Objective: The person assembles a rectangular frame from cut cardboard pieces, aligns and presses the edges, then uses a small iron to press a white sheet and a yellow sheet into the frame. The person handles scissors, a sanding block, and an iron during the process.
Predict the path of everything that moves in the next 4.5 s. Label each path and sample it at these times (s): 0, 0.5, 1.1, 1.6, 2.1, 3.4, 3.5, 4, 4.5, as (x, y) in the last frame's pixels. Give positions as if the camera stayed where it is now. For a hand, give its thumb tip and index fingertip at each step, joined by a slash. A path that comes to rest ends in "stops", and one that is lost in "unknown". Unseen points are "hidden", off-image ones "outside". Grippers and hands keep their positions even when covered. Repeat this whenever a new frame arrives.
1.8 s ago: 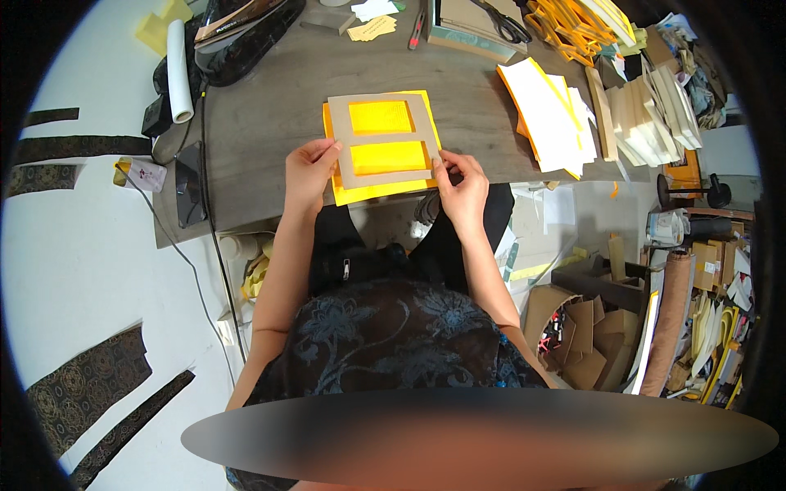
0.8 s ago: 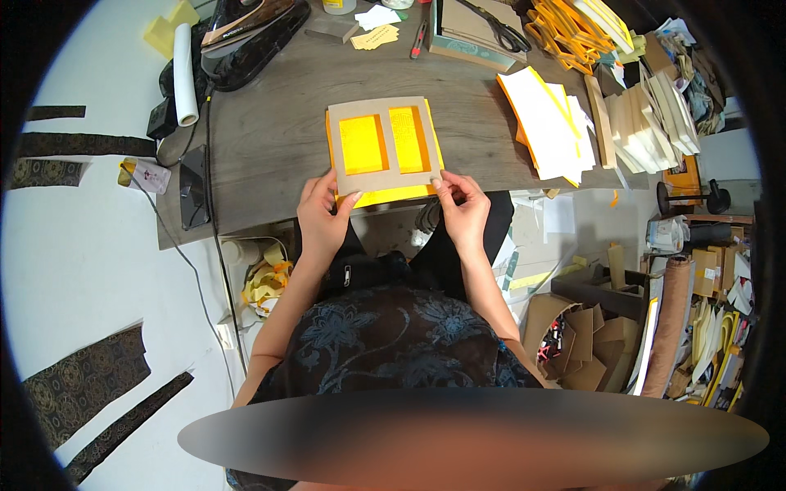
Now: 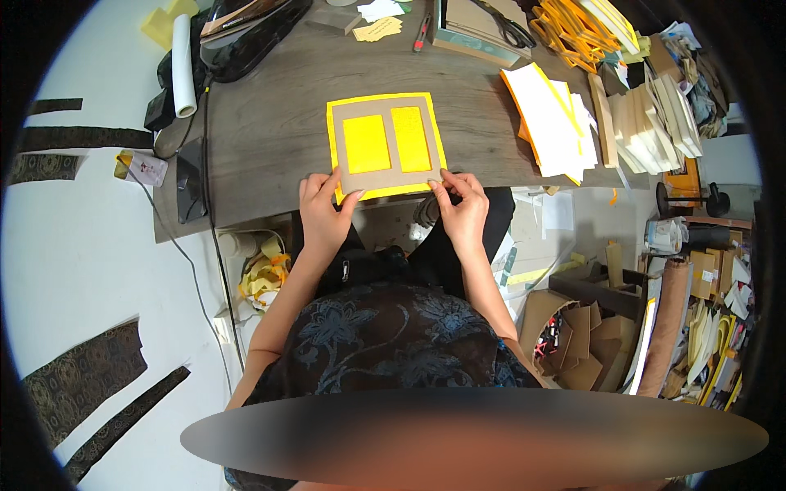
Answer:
grey cardboard frame with two windows: (386, 142) (386, 143) (386, 148) (386, 148) (394, 198) hidden hidden hidden hidden
yellow fabric square: (386, 142) (386, 142) (386, 142) (386, 142) (394, 196) (360, 138) stops
brown cordless iron: (242, 15) (242, 15) (242, 15) (242, 15) (242, 15) (234, 1) (227, 2) (265, 49) (338, 92)
left hand: (359, 194)/(340, 169) (359, 194)/(339, 170) (339, 190)/(333, 169) (348, 203)/(352, 188) (329, 203)/(333, 198) (348, 216)/(341, 174) (345, 219)/(337, 174) (349, 224)/(345, 194) (352, 225)/(347, 198)
right hand: (434, 183)/(444, 171) (434, 184)/(445, 171) (447, 179)/(452, 169) (432, 195)/(428, 174) (459, 196)/(461, 191) outside outside (307, 27)/(320, 3) (341, 95)/(348, 69)

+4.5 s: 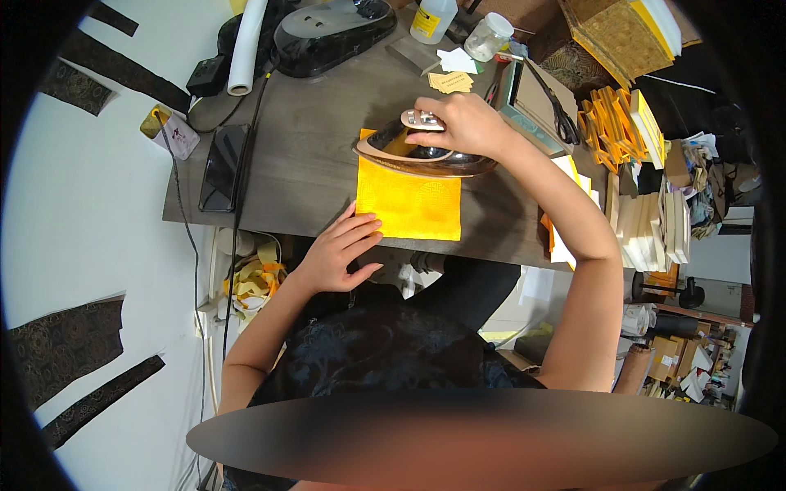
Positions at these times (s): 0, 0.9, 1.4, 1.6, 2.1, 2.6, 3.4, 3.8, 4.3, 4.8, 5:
brown cordless iron: (425, 146) (429, 152) (424, 179) (422, 192) (419, 202) (389, 224) (380, 221) (381, 196) (382, 169) (437, 147) (456, 149)
left hand: (378, 265)/(381, 238) (372, 261)/(376, 242) (345, 250)/(347, 239) (343, 252)/(347, 242) (344, 255)/(346, 247) (330, 255)/(332, 250) (323, 254)/(323, 254) (327, 254)/(327, 256) (342, 240)/(344, 241) (372, 208)/(375, 191) (370, 203)/(372, 178)
right hand: (409, 140)/(421, 115) (412, 145)/(424, 117) (412, 179)/(423, 151) (414, 192)/(425, 164) (406, 191)/(425, 162) (373, 175)/(382, 143) (367, 158)/(376, 135) (367, 129)/(378, 113) (357, 104)/(379, 94) (407, 125)/(425, 107) (429, 129)/(449, 111)

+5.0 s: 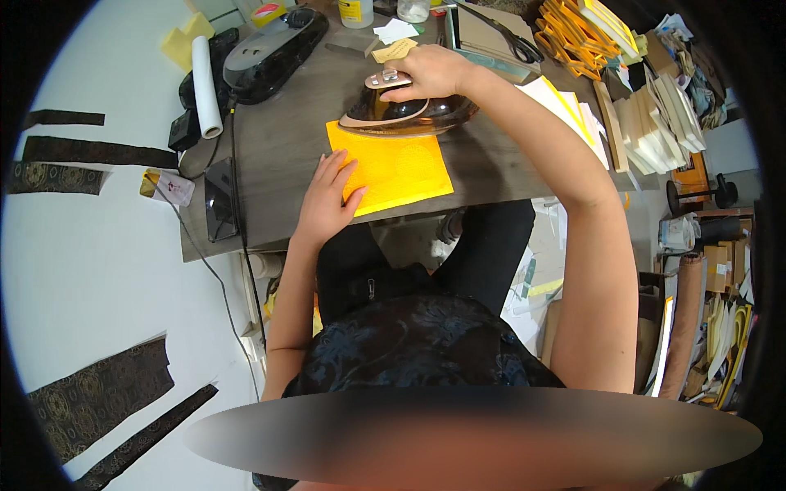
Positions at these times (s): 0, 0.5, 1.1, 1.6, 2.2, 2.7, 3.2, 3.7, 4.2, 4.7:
brown cordless iron: (407, 107) (422, 151) (423, 190) (393, 181) (361, 171) (346, 169) (360, 172) (365, 161) (373, 159) (397, 155)
left hand: (360, 188)/(354, 164) (358, 206)/(345, 164) (331, 202)/(336, 172) (320, 195)/(310, 164) (323, 190)/(317, 167) (314, 192)/(315, 174) (294, 186)/(301, 176) (297, 184)/(303, 181) (320, 192)/(315, 175) (335, 199)/(323, 163)
right hand: (383, 101)/(399, 78) (405, 149)/(414, 119) (416, 195)/(432, 165) (357, 161)/(373, 132) (338, 124)/(350, 106) (350, 207)/(352, 162) (322, 208)/(330, 204) (318, 192)/(326, 191) (326, 189)/(334, 190) (348, 182)/(355, 184)

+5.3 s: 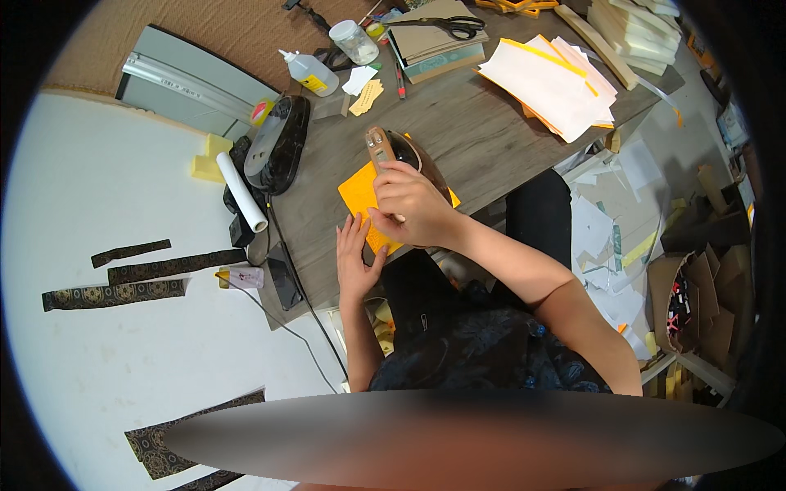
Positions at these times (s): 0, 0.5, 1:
brown cordless iron: (408, 177) (410, 184) (420, 155)
right hand: (373, 213)/(388, 215) (393, 210)/(409, 210) (420, 157)/(406, 106)

